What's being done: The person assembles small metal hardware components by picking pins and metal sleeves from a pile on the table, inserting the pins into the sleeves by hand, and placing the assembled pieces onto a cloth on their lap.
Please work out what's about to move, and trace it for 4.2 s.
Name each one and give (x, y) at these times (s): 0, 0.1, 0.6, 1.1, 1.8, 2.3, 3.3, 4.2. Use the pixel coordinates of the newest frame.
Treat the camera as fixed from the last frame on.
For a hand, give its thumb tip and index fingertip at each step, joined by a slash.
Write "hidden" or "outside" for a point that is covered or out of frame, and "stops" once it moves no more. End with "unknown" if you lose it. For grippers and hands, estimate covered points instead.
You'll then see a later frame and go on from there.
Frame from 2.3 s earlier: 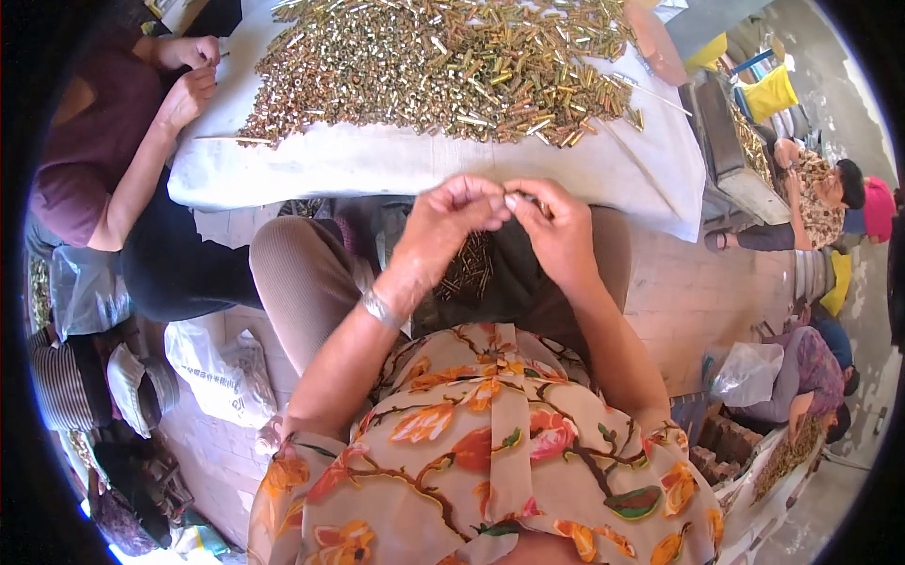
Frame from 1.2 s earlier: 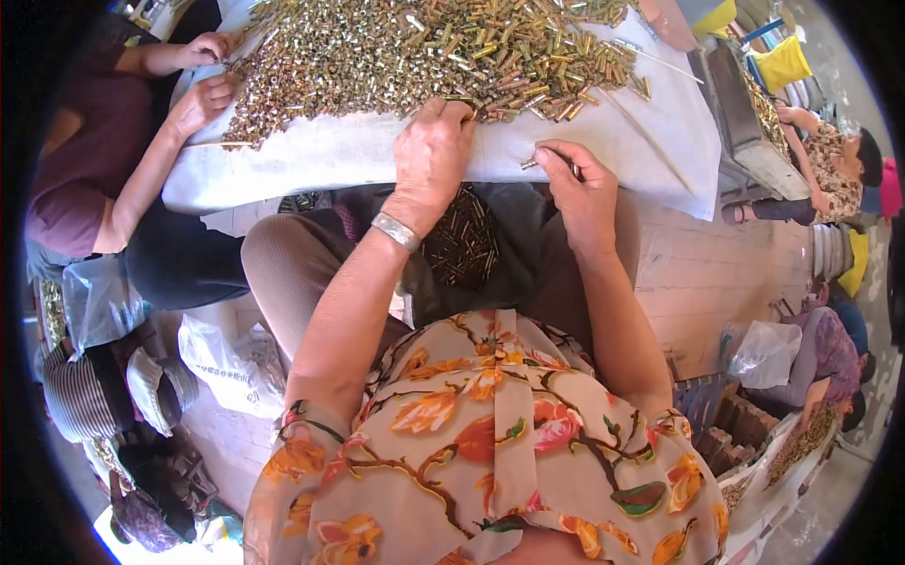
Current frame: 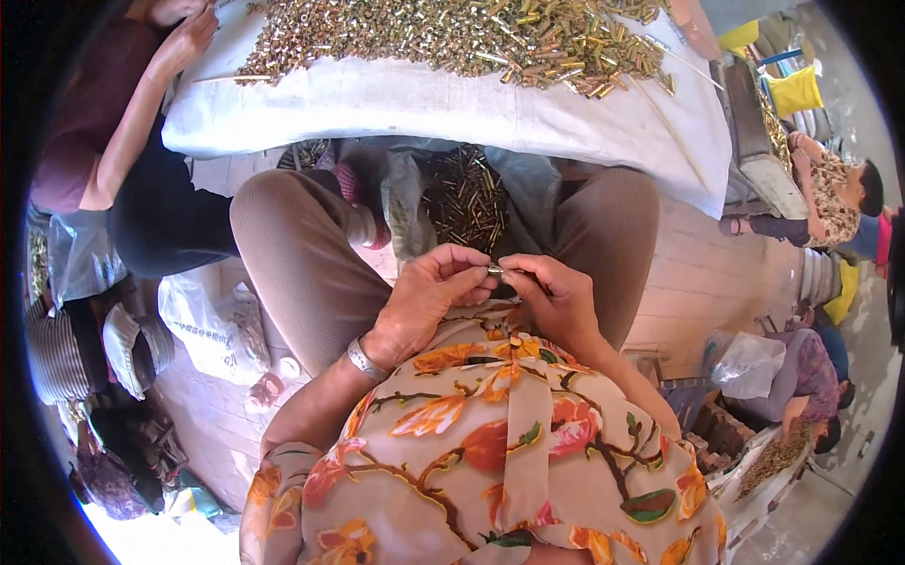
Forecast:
brass metal sleeve: (498, 271) (501, 275) (483, 292) (476, 267) (480, 315) hidden hidden hidden
left hand: (479, 268)/(484, 260) (483, 277)/(487, 264) (462, 293)/(467, 284) (459, 275)/(462, 253) (469, 325)/(478, 297) (460, 215)/(462, 209) (472, 195)/(470, 178) (465, 202)/(470, 201)
right hand: (512, 276)/(512, 260) (515, 282)/(513, 266) (497, 296)/(495, 282) (496, 272)/(490, 256) (499, 310)/(486, 303) (572, 235)/(555, 248) (565, 232)/(549, 239) (563, 215)/(551, 215)

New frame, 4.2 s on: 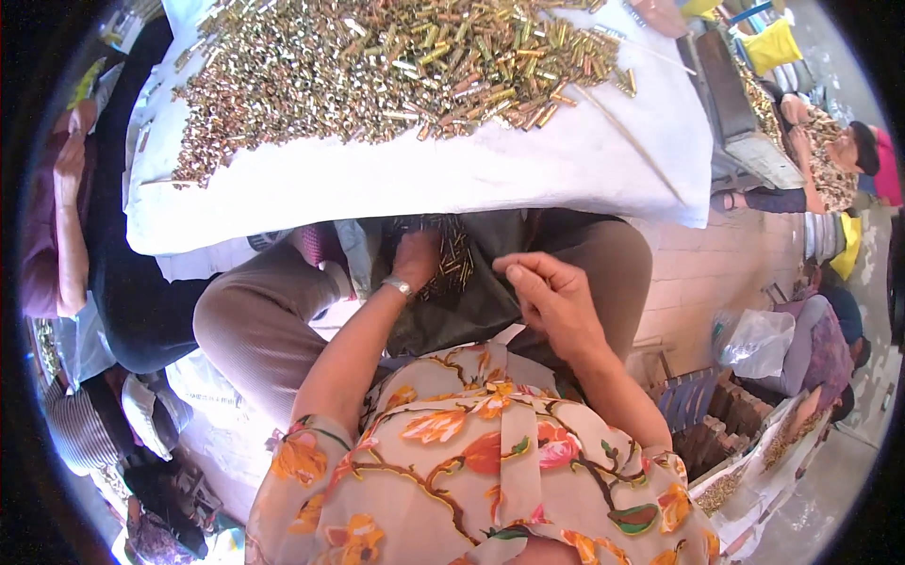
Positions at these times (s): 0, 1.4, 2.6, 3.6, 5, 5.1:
small metal insert: hidden (413, 238) (394, 288) hidden hidden hidden
left hand: (429, 243)/(435, 240) (396, 246)/(404, 228) (368, 295)/(369, 267) (381, 144)/(376, 130) (394, 268)/(388, 241) (398, 270)/(382, 241)
right hand: (513, 273)/(501, 272) (504, 163)/(487, 140) (435, 280)/(424, 262) (465, 117)/(458, 100) (442, 258)/(447, 235) (443, 259)/(448, 235)

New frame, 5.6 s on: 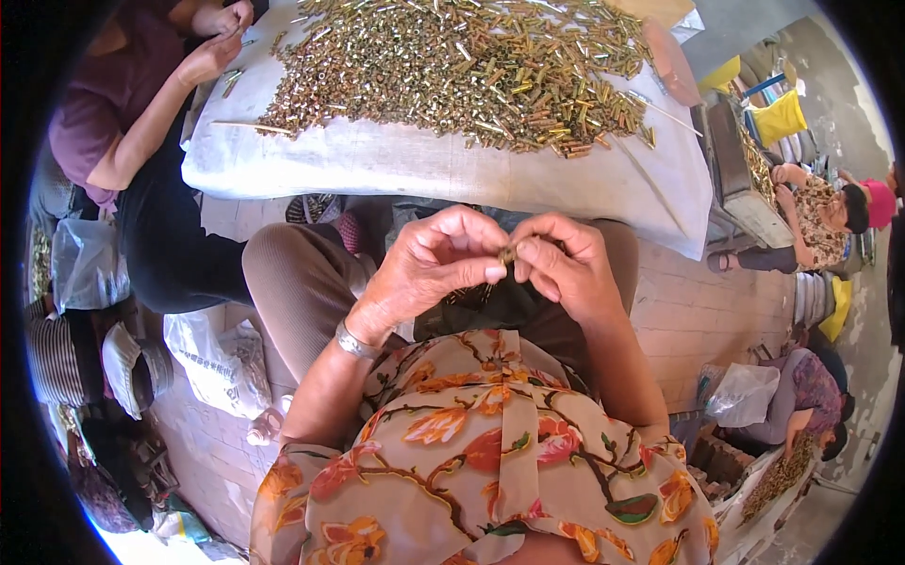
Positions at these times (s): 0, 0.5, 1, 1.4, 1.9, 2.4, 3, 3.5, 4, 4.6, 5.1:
brass metal sleeve: (509, 256) (520, 234) hidden hidden hidden hidden hidden hidden hidden hidden hidden
brass metal sleeve: hidden hidden (492, 128) (504, 207) (494, 240) (499, 245) (502, 239) (577, 163) (559, 203) hidden hidden
small metal insert: hidden hidden hidden (473, 205) (480, 237) (484, 246) (489, 243) (467, 226) (500, 197) (485, 230) (487, 246)
brass metal sleeve: hidden hidden hidden hidden hidden hidden hidden hidden (530, 191) (509, 237) (497, 247)
left hand: (498, 271)/(496, 246) (489, 216)/(490, 203) (466, 149)/(463, 140) (463, 207)/(471, 199) (469, 247)/(476, 228) (472, 250)/(480, 234) (475, 247)/(486, 235) (456, 230)/(465, 217) (491, 201)/(496, 188) (471, 237)/(480, 222) (475, 256)/(483, 238)
right hand: (526, 244)/(513, 241) (525, 209)/(513, 226) (501, 134)/(507, 124) (521, 219)/(513, 208) (511, 248)/(504, 230) (519, 251)/(510, 237) (519, 236)/(502, 229) (558, 152)/(565, 139) (550, 195)/(554, 178) (521, 245)/(517, 226) (513, 254)/(508, 236)

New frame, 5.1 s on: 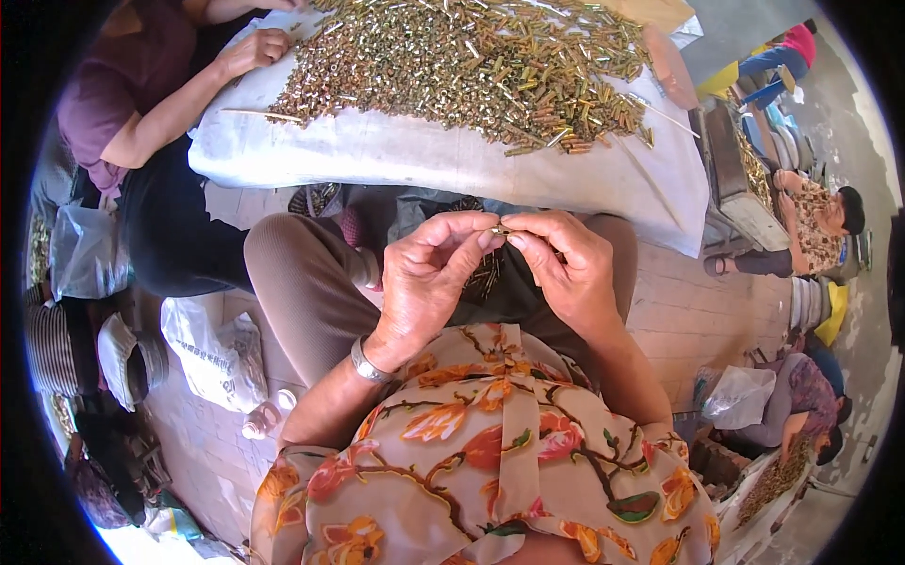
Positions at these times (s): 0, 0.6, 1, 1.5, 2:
brass metal sleeve: (505, 232) (501, 239) (488, 267) (482, 242) (481, 237)
left hand: (483, 240)/(491, 223) (481, 248)/(488, 232) (473, 265)/(490, 235) (460, 238)/(475, 230) (461, 240)/(467, 234)
right hand: (520, 238)/(516, 220) (517, 243)/(514, 230) (508, 259)/(496, 261) (503, 234)/(489, 243) (500, 227)/(482, 228)

